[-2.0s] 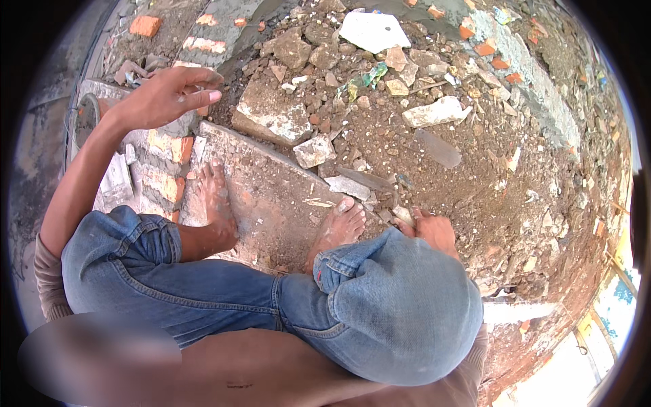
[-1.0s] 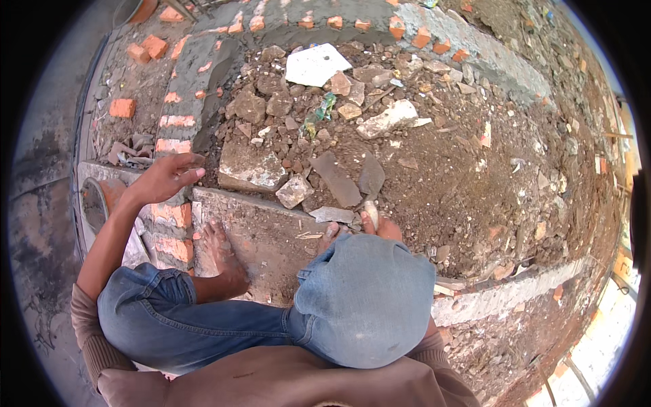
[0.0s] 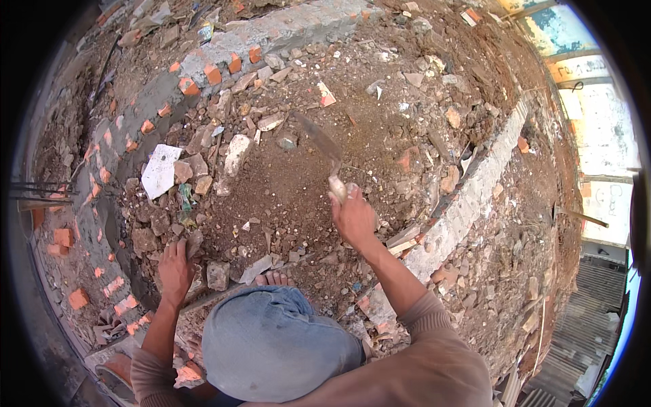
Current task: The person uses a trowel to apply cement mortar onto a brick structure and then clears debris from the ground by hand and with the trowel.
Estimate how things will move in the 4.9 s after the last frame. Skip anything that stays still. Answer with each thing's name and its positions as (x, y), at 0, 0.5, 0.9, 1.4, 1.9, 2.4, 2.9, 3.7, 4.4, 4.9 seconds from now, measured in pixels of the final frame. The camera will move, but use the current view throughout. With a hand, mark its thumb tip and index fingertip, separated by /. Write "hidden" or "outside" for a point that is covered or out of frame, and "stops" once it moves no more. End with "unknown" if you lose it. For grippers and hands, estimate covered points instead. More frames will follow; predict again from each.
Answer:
steel trowel with wooden handle: (325, 155) (372, 104) (380, 63) (398, 56) (391, 85) (437, 132) (454, 156) (431, 207) (416, 226) (301, 220)
large flat grey-brown roofing piece: hidden hidden hidden hidden hidden hidden hidden (368, 208) (322, 223) (144, 196)
left hand: (189, 258)/(183, 241) (164, 196)/(150, 190) (106, 278)/(101, 273) (108, 342)/(109, 342) (107, 293)/(105, 278) (108, 279)/(107, 267) (110, 264)/(108, 256) (168, 253)/(166, 228) (301, 213)/(305, 205) (150, 197)/(153, 202)
right hand: (338, 192)/(355, 188) (355, 117)/(364, 125) (365, 71)/(366, 76) (377, 68)/(383, 71) (382, 106)/(393, 109) (421, 153)/(431, 160) (449, 173)/(457, 181) (417, 229)/(425, 234) (390, 252)/(394, 261) (310, 243)/(318, 252)

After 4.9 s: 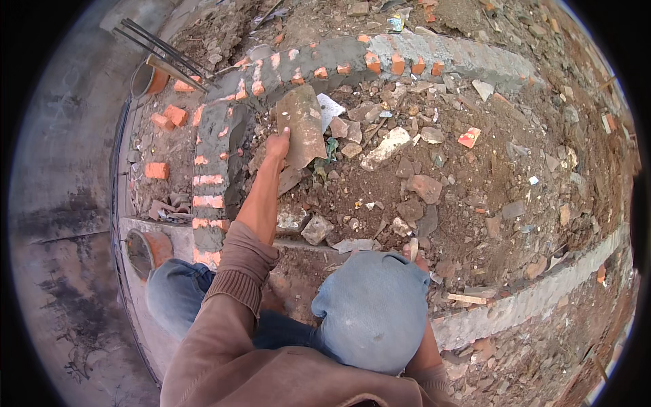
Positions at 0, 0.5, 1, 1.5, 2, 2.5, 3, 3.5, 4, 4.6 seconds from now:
steel trowel with wooden handle: (424, 227) (433, 205) (417, 181) (407, 107) (430, 169) (452, 171) (508, 380) outside hidden hidden
orange mortar bucket: (148, 252) (148, 252) (148, 252) (148, 252) (148, 252) (151, 239) (136, 241) (135, 209) hidden hidden
large flat grey-brown roofing piece: (300, 125) (344, 128) (329, 128) (322, 126) (322, 126) (322, 126) (322, 126) (322, 126) hidden hidden
reddish clay tile fragment: (424, 187) (442, 164) (397, 160) (362, 177) (362, 177) (362, 177) (362, 177) (362, 177) (362, 177) hidden
left hand: (308, 129)/(307, 135) (357, 156)/(331, 136) (316, 116)/(310, 116) (281, 142)/(279, 129) (221, 244)/(218, 251) (166, 255)/(154, 261) (129, 245)/(143, 247) (122, 172)/(139, 179) outside unknown
right hand: (421, 249)/(420, 261) (409, 227)/(416, 239) (399, 207)/(413, 213) (395, 137)/(406, 144) (434, 189)/(447, 184) (448, 208)/(461, 206) outside outside unknown

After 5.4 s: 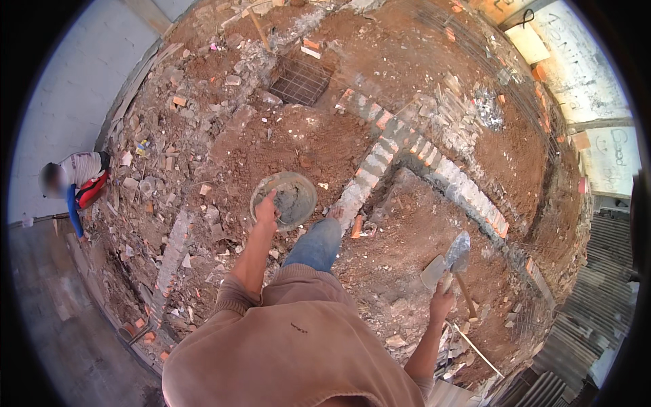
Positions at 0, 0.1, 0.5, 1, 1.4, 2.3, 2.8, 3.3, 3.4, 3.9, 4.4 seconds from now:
steel trowel with wooden handle: (455, 259) (447, 244) (440, 169) (385, 72) (328, 83) (286, 100) (316, 111) (315, 112) (313, 103) (308, 54) (316, 97)
orange mortar bucket: (284, 200) (287, 195) (304, 148) (300, 103) (289, 96) (280, 104) (289, 90) (293, 91) (293, 94) stops
left hand: (272, 192)/(273, 202) (277, 184)/(279, 194) (291, 149)/(293, 158) (279, 127)/(288, 131) (281, 125)/(291, 126) (275, 125)/(278, 131) (288, 106)/(291, 112) (284, 120)/(288, 121) (283, 122)/(288, 123) (282, 123)/(289, 128) (287, 117)/(291, 124)
right hand: (437, 283)/(438, 289) (437, 269)/(441, 275) (442, 196)/(448, 202) (401, 79)/(410, 85) (348, 79)/(352, 78) (299, 92)/(297, 93) (326, 104)/(329, 102) (327, 105)/(333, 106) (326, 94)/(332, 96) (322, 60)/(316, 54) (338, 92)/(336, 91)

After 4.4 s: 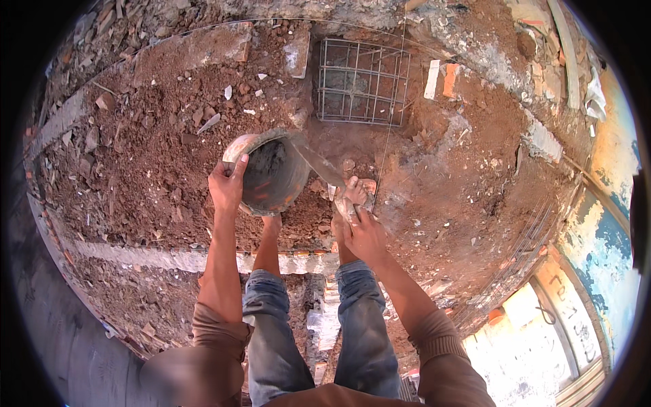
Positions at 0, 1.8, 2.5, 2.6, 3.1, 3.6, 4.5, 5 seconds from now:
steel trowel with wooden handle: (325, 173) (497, 139) (334, 183) (304, 229) (356, 227) (380, 274) (452, 274) (599, 235)
orange mortar bucket: (267, 171) (221, 176) (266, 202) (276, 200) (290, 202) (392, 281) (289, 273) (255, 298)
left hand: (246, 157)/(237, 174) (153, 189)/(167, 221) (211, 197)/(203, 239) (229, 188)/(211, 232) (305, 212)/(270, 208) (425, 313)/(362, 326) (214, 268)/(217, 266) (188, 289)/(202, 290)
right hand: (348, 223)/(350, 213) (469, 214)/(468, 183) (349, 249)/(359, 230) (352, 268)/(355, 248) (365, 261)/(372, 230) (389, 276)/(387, 288) (449, 332)/(451, 314) (580, 309)/(558, 289)

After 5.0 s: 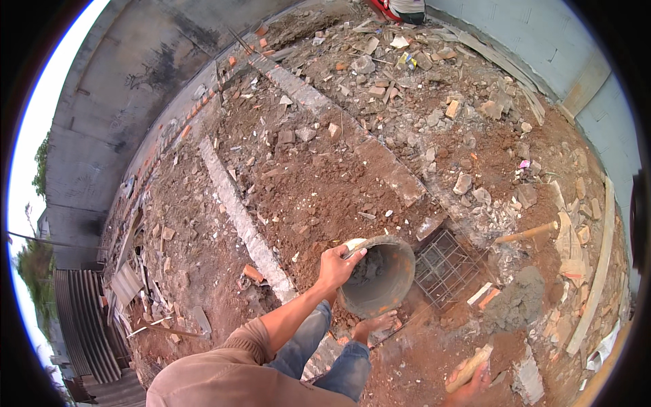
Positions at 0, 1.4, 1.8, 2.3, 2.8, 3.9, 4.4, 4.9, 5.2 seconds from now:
steel trowel with wooden handle: (500, 324) (399, 278) (403, 268) (444, 259) (393, 281) (424, 301) (407, 266) (453, 253) (427, 293)
orange mortar bucket: (375, 275) (394, 275) (400, 266) (426, 263) (433, 257) (387, 259) (429, 248) (443, 262) (462, 276)
left hand: (367, 249)/(355, 257) (383, 247)/(360, 254) (397, 234)/(374, 235) (430, 240)/(403, 238) (420, 234)/(391, 240) (368, 228)/(349, 244) (424, 209)/(395, 216) (447, 225)/(417, 230) (469, 254)/(432, 254)
right hand: (487, 362)/(477, 352) (397, 325)/(404, 316) (402, 318)/(406, 309) (429, 307)/(437, 299) (398, 301)/(385, 305) (405, 337)/(409, 335) (406, 315)/(409, 305) (437, 307)/(441, 300) (432, 310)/(431, 314)

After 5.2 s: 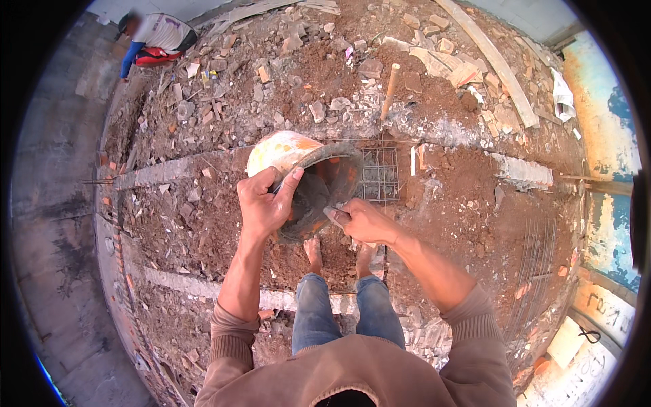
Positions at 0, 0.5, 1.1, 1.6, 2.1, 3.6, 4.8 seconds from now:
steel trowel with wooden handle: (325, 210) (278, 205) (415, 192) (321, 179) (343, 205) (452, 173) (327, 259)
orange mortar bucket: (305, 183) (267, 169) (265, 220) (304, 197) (331, 190) (269, 219) (309, 198)
left hand: (292, 169)/(272, 193) (201, 186)/(212, 214) (215, 228)/(228, 251) (247, 178)/(245, 210) (247, 168)/(239, 208) (203, 237)/(228, 253) (257, 216)/(256, 247)
right hand: (340, 215)/(346, 217) (333, 229)/(324, 246) (409, 224)/(418, 228) (353, 221)/(355, 211) (380, 251)/(383, 243) (448, 203)/(453, 206) (392, 275)/(381, 285)

